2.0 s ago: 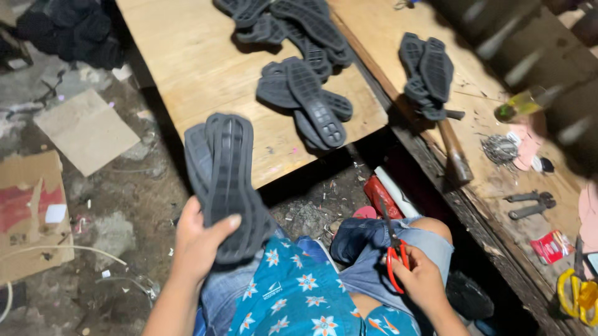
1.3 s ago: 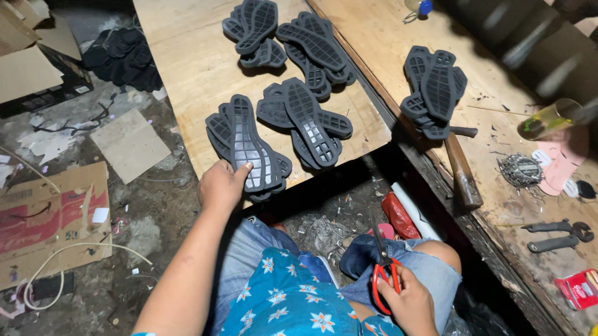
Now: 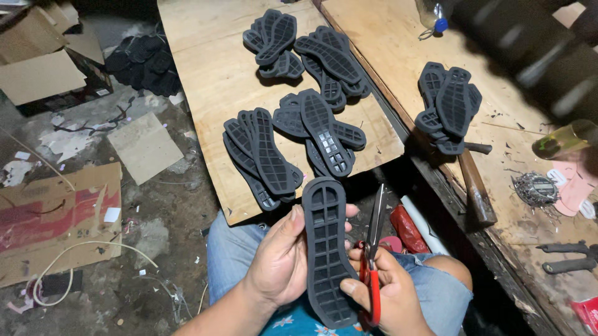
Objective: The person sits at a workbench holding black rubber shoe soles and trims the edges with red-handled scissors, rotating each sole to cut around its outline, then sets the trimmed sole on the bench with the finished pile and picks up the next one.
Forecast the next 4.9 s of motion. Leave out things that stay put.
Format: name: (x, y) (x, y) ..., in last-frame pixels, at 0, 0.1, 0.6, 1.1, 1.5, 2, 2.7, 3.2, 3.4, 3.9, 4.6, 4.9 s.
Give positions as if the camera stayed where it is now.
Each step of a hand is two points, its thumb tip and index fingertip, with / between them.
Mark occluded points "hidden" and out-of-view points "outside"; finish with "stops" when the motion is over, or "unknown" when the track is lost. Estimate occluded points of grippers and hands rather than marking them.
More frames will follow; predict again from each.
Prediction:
red-handled scissors: (370, 254) (369, 253) (384, 243) (392, 245) (397, 248) (399, 254) (400, 259) (409, 257) (372, 265) (359, 281) (364, 280) (369, 277)
black rubber shoe sole: (328, 252) (324, 243) (315, 261) (308, 261) (298, 269) (295, 277) (286, 284) (296, 252) (315, 245) (337, 258) (339, 256) (342, 246)
left hand: (296, 207)/(334, 201) (293, 209)/(330, 197) (282, 226)/(323, 192) (282, 214)/(330, 192) (282, 216)/(329, 231) (291, 222)/(328, 245) (298, 229)/(334, 251) (302, 223)/(324, 199) (316, 232)/(306, 189) (327, 231)/(306, 180) (330, 231)/(311, 182) (336, 236)/(326, 181)
right hand: (346, 285)/(352, 254) (351, 282)/(354, 246) (374, 275)/(402, 240) (388, 277)/(407, 246) (390, 284)/(418, 247) (399, 286)/(424, 250) (403, 291)/(425, 252) (396, 297)/(410, 262) (363, 306)/(371, 266) (371, 322)/(355, 287) (364, 322)/(360, 289) (363, 311)/(365, 276)

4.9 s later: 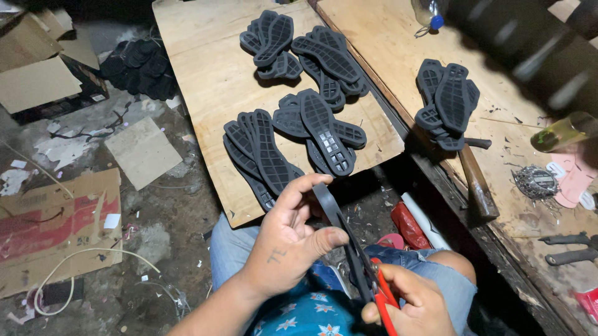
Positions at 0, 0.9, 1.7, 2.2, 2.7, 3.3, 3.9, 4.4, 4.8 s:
red-handled scissors: (374, 275) (375, 278) (372, 284) (393, 245) (393, 253) (390, 250) (434, 244) (386, 268) (384, 268)
black rubber shoe sole: (348, 245) (338, 233) (338, 235) (244, 264) (251, 269) (289, 296) (310, 241) (268, 215) (270, 217)
left hand: (342, 235)/(329, 181) (345, 257)/(337, 193) (347, 264)/(340, 199) (279, 182)/(322, 185) (295, 206)/(325, 216) (353, 262)/(351, 277) (319, 262)/(333, 212) (271, 242)/(284, 177) (270, 242)/(284, 180)
right hand: (369, 309)/(370, 274) (366, 312)/(376, 278) (360, 325)/(372, 286) (382, 281)/(407, 242) (396, 285)/(417, 246) (371, 296)/(369, 261) (387, 271)/(393, 248) (384, 306)/(404, 268) (383, 309)/(399, 272)

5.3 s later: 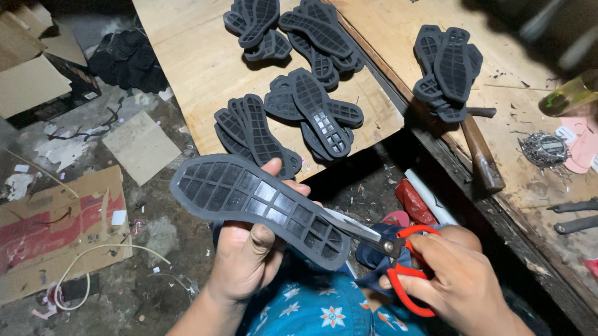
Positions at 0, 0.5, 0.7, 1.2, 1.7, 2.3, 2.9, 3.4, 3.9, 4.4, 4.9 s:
red-handled scissors: (389, 246) (387, 249) (387, 250) (387, 250) (387, 250) (387, 250) (387, 249) (386, 251) (384, 251) (383, 250) (403, 250)
black rubber shoe sole: (262, 204) (270, 209) (277, 213) (275, 214) (277, 214) (278, 218) (283, 218) (286, 223) (289, 227) (290, 230) (270, 200)
left hand: (261, 231)/(276, 165) (271, 240)/(286, 176) (275, 241)/(289, 177) (274, 244)/(287, 180) (278, 246)/(289, 182) (295, 254)/(297, 188) (305, 256)/(303, 192) (313, 262)/(311, 197) (324, 270)/(319, 201) (335, 280)/(338, 220) (261, 188)/(285, 172)
right hand: (389, 284)/(405, 245) (388, 288)/(404, 253) (386, 290)/(400, 253) (390, 293)/(400, 253) (388, 292)/(403, 257) (387, 291)/(404, 253) (392, 289)/(406, 254) (387, 293)/(397, 254) (381, 289)/(397, 251) (383, 290)/(400, 252) (399, 283)/(410, 262)

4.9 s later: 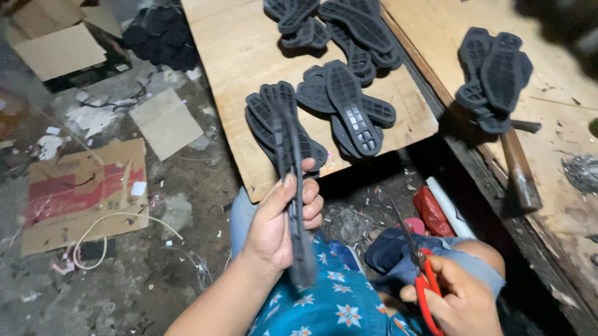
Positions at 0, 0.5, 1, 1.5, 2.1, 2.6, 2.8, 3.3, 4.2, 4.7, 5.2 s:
red-handled scissors: (418, 259) (399, 269) (391, 255) (390, 253) (433, 238) (399, 257) (393, 261) (389, 264) (386, 266) (386, 267) (396, 265)
black rubber shoe sole: (294, 191) (297, 178) (294, 194) (308, 202) (367, 232) (293, 179) (296, 182) (298, 189) (300, 192) (302, 196) (290, 189)
left hand: (287, 178)/(312, 165) (283, 162)/(315, 151) (277, 178)/(328, 160) (313, 199)/(334, 196) (339, 227)/(365, 234) (305, 200)/(315, 183) (298, 204)/(311, 189) (313, 218)/(318, 204) (320, 228)/(325, 217) (323, 235)/(328, 222) (287, 208)/(300, 193)
right hand: (409, 291)/(423, 271) (392, 292)/(395, 263) (385, 284)/(388, 265) (381, 281)/(384, 257) (388, 272)/(399, 235) (382, 300)/(399, 252) (387, 304)/(403, 260) (382, 304)/(403, 265) (385, 303)/(404, 268) (384, 307)/(405, 267) (391, 313)/(387, 272)

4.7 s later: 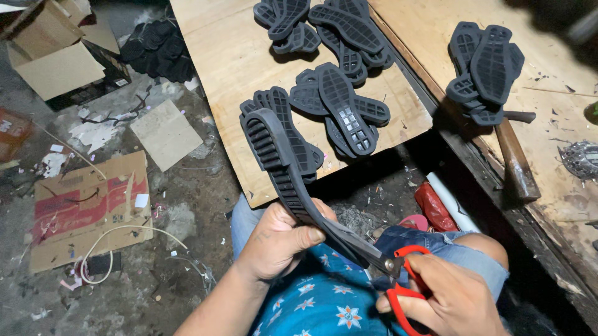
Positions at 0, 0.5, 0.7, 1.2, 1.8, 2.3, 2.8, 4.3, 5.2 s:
red-handled scissors: (389, 265) (399, 263) (369, 274) (368, 276) (371, 278) (388, 253) (491, 230) (385, 255) (373, 276)
black rubber shoe sole: (299, 198) (286, 191) (287, 203) (293, 199) (296, 196) (302, 202) (411, 270) (316, 211) (328, 224)
left hand: (322, 236)/(326, 222) (284, 210)/(296, 195) (290, 217)/(298, 208) (302, 219)/(308, 212) (304, 219)/(312, 209) (308, 221)/(314, 212) (346, 294)/(341, 273) (318, 209)/(323, 186) (327, 226)/(333, 205)
right hand: (389, 305)/(407, 264) (396, 311)/(390, 270) (383, 305)/(371, 285) (372, 317)/(367, 288) (376, 314)/(369, 283) (378, 285)/(381, 258) (444, 275)/(445, 231) (406, 300)/(366, 258) (370, 294)/(361, 280)

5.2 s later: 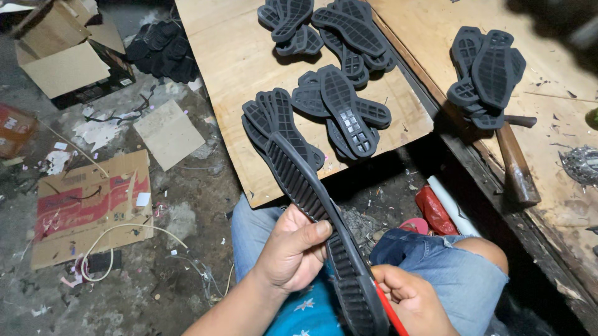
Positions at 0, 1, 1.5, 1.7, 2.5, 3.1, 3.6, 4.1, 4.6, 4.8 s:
red-handled scissors: (372, 278) (372, 274) (378, 262) (366, 272) (366, 279) (370, 271) (379, 262) (392, 257) (369, 257) (366, 258)
black rubber shoe sole: (327, 224) (337, 235) (320, 232) (321, 232) (327, 238) (331, 240) (314, 232) (302, 234) (315, 221) (321, 225)
left hand: (327, 226)/(333, 206) (333, 243)/(345, 224) (314, 225)/(323, 199) (312, 220)/(329, 212) (316, 221)/(328, 212) (323, 232)/(338, 220) (299, 198)/(312, 161) (264, 176)/(350, 181) (315, 224)/(307, 181) (320, 224)/(313, 197)
right hand: (368, 296)/(360, 282) (370, 302)/(362, 276) (396, 297)/(360, 277) (363, 314)/(355, 281) (367, 320)/(361, 284) (372, 314)/(365, 284) (378, 302)/(372, 271) (400, 291)/(376, 266) (361, 298)/(370, 258) (353, 294)/(372, 255)

